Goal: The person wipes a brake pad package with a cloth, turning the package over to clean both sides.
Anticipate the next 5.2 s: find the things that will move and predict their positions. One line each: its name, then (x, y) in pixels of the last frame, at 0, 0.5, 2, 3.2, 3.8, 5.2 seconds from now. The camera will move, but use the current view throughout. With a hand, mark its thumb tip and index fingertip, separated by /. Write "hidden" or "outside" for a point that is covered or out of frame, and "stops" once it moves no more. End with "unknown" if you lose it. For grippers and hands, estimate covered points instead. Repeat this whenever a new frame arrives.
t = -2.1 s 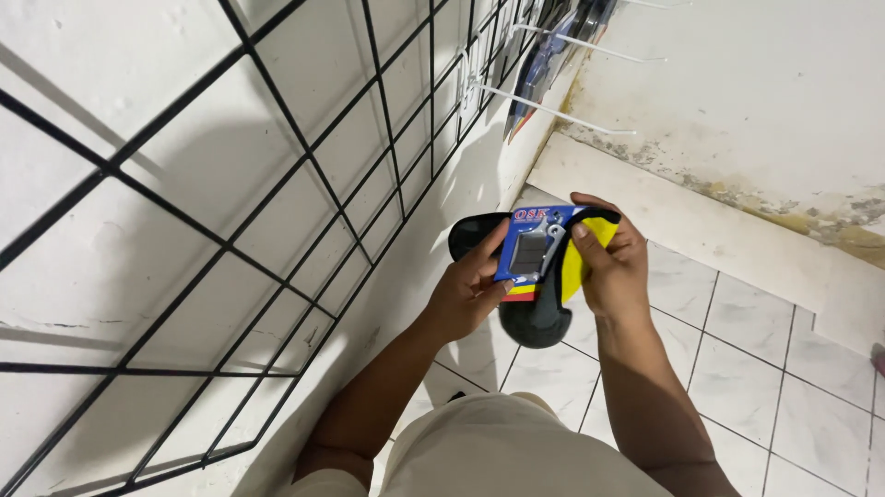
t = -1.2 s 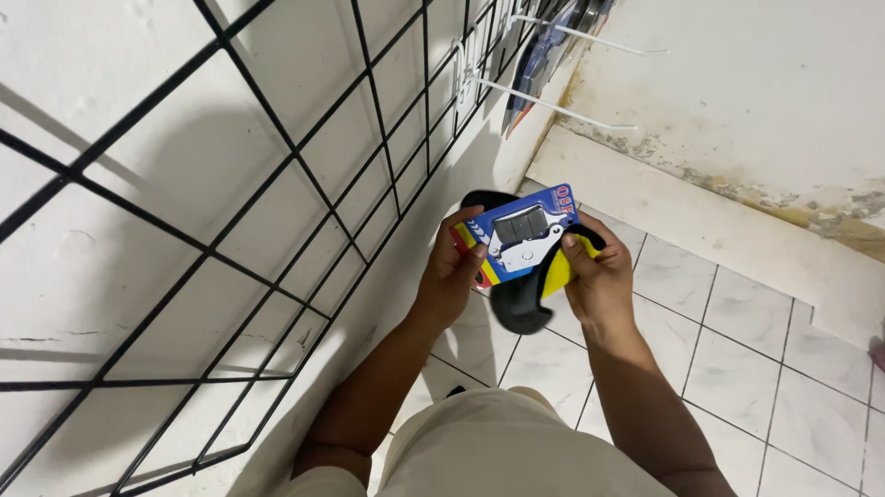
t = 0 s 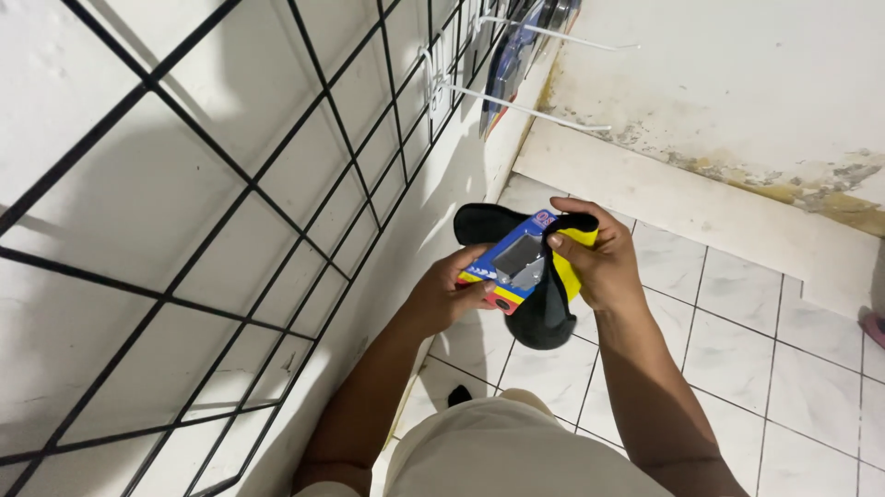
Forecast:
blue brake pad package: (514, 261) (515, 262) (516, 227) (514, 211) (513, 204) (502, 203)
yellow and dark grey cloth: (556, 280) (554, 281) (570, 268) (535, 250) (519, 253) (511, 253)
left hand: (493, 287)/(497, 247) (494, 291)/(499, 252) (495, 267)/(487, 222) (500, 298)/(507, 262) (496, 295)/(507, 286) (498, 301)/(505, 292)
right hand: (542, 241)/(555, 200) (541, 232)/(550, 207) (647, 232)/(625, 206) (502, 274)/(506, 224) (491, 287)/(495, 235) (484, 278)/(478, 234)

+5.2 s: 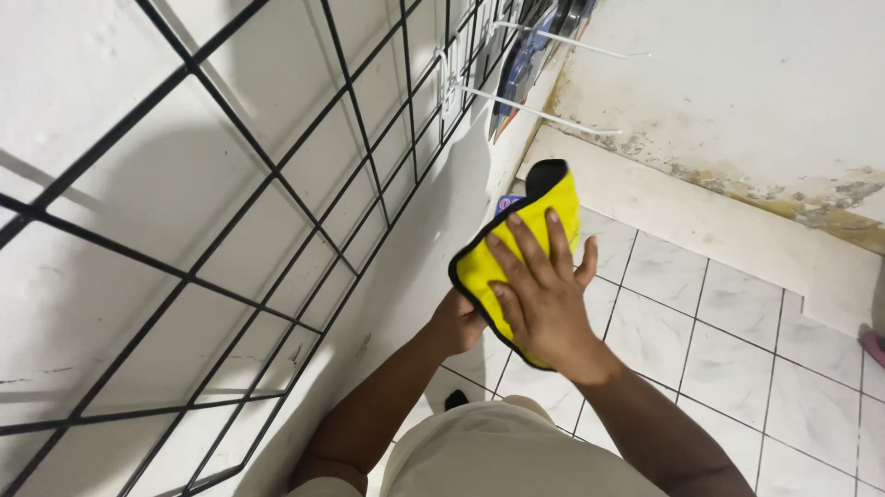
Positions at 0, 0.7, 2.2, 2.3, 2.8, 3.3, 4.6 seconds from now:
blue brake pad package: (507, 208) hidden (522, 211) (518, 210) (514, 226) (509, 235) (526, 264)
yellow and dark grey cloth: (517, 260) (521, 265) (526, 276) (524, 276) (525, 276) (532, 272) (556, 289)
left hand: (501, 307)/(508, 299) (500, 313)/(509, 301) (502, 317)/(512, 293) (500, 314)/(511, 288) (496, 304)/(500, 256) (505, 311)/(506, 258) (518, 314)/(509, 254)
right hand: (489, 284)/(484, 239) (499, 280)/(497, 229) (525, 285)/(539, 220) (524, 292)/(538, 227) (532, 294)/(543, 235) (544, 287)/(549, 227) (579, 225)/(561, 238)

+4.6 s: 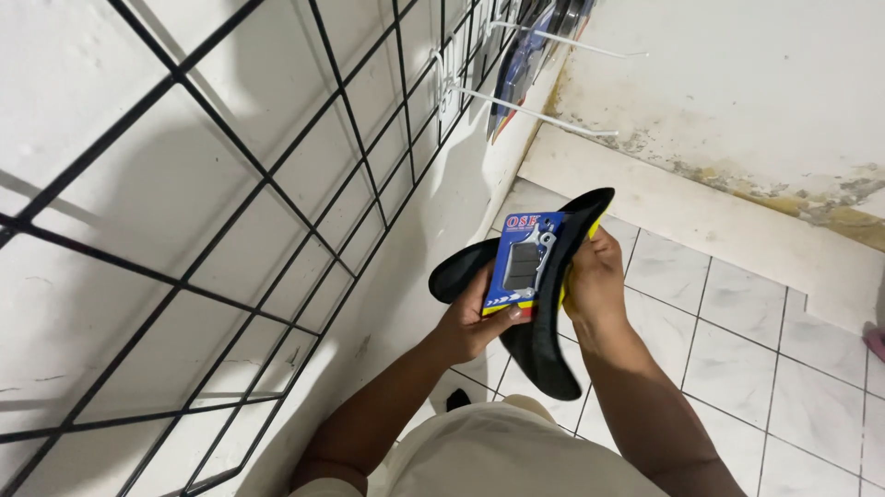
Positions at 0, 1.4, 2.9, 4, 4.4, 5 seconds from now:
blue brake pad package: (526, 262) (522, 230) (479, 243) (524, 223) stops
yellow and dark grey cloth: (556, 287) (542, 269) (526, 283) (547, 267) (546, 276) (546, 279)
left hand: (517, 312)/(509, 253) (492, 283)/(497, 224) (456, 268)/(472, 239) (508, 267)/(511, 253) (515, 277)/(514, 248) (504, 267)/(501, 232)
right hand: (579, 223)/(561, 236) (544, 246)/(533, 234) (517, 267)/(517, 259) (514, 269)/(552, 242) (530, 261)/(560, 247) (554, 255)/(559, 250)

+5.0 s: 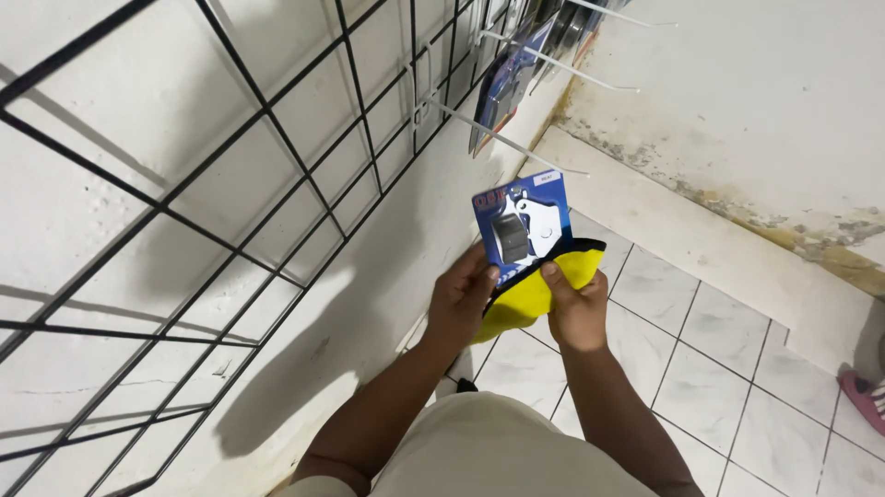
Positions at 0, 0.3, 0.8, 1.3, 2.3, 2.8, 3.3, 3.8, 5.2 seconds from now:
blue brake pad package: (524, 229) (531, 225) (535, 221) (534, 230) (526, 210) (525, 215) (529, 212) (526, 204) (539, 199)
yellow and dark grey cloth: (536, 287) (535, 290) (537, 297) (538, 300) (522, 256) (520, 263) (519, 261) (520, 256) (519, 264)
left hand: (495, 272)/(496, 237) (499, 279)/(494, 238) (501, 276)/(492, 222) (505, 278)/(502, 207) (484, 282)/(491, 204) (485, 279)/(497, 202) (482, 279)/(499, 206) (484, 269)/(497, 194) (481, 288)/(500, 227)
right hand: (547, 265)/(552, 260) (532, 267)/(547, 261) (561, 263)/(555, 266) (558, 277)/(550, 281) (488, 294)/(479, 252) (487, 302)/(483, 258) (493, 298)/(483, 257) (494, 291)/(483, 250) (497, 285)/(502, 226)

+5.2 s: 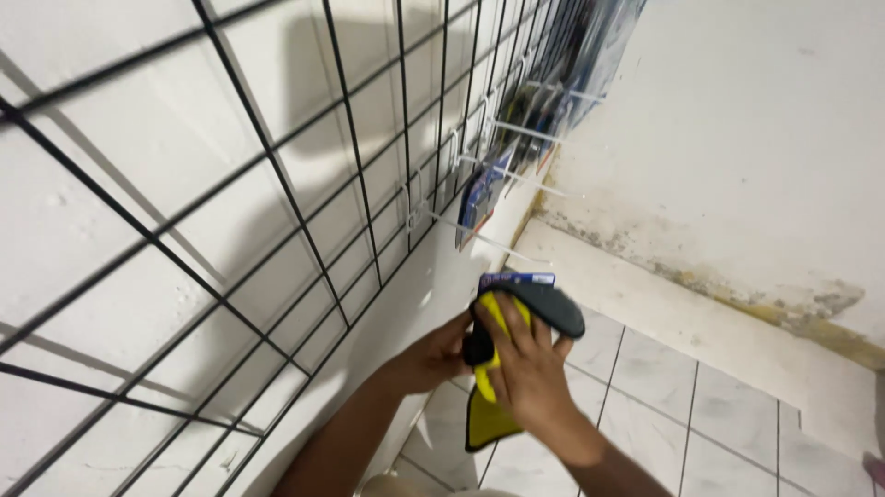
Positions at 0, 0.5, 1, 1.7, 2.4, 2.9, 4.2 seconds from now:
blue brake pad package: (516, 282) (474, 366) (505, 301) (506, 298) (501, 303) (505, 299) (514, 287)
yellow and dark grey cloth: (503, 342) (507, 346) (509, 356) (504, 358) (500, 371) (495, 359) (494, 350)
right hand: (486, 365)/(484, 307) (493, 367)/(489, 311) (501, 391)/(498, 333) (497, 396)/(491, 337) (490, 410)/(483, 351) (490, 384)/(493, 327) (477, 364)/(461, 325)

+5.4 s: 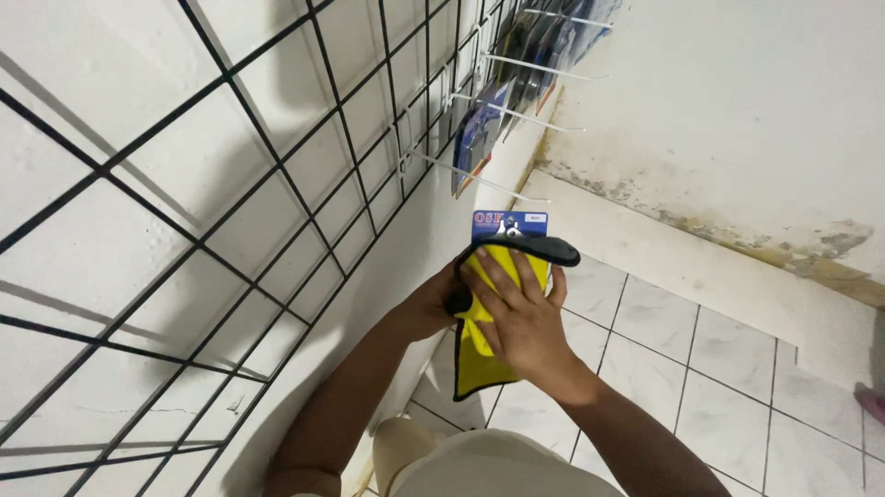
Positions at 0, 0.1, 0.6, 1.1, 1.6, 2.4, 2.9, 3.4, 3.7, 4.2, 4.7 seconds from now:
blue brake pad package: (509, 231) (504, 244) (509, 253) (502, 249) (500, 247) (503, 246) (506, 246) (496, 245) stops
yellow and dark grey cloth: (498, 300) (497, 300) (496, 317) (494, 312) (493, 308) (495, 320) (489, 321) (507, 326) (504, 333) (508, 306) (511, 299)
left hand: (465, 312)/(475, 248) (465, 312)/(473, 240) (473, 312)/(478, 241) (466, 310)/(477, 238) (456, 276)/(470, 238) (466, 282)/(476, 234) (454, 277)/(475, 239) (465, 285)/(464, 233) (463, 288)/(464, 234) (469, 290)/(473, 231) (467, 301)/(476, 244)
right hand: (470, 314)/(464, 273) (468, 330)/(459, 293) (484, 345)/(464, 307) (485, 337)/(464, 308) (484, 335)/(456, 310) (496, 341)/(471, 311) (488, 335)/(470, 298) (522, 334)/(503, 297) (528, 330)/(516, 288) (509, 302)/(516, 252) (499, 294)/(500, 246)

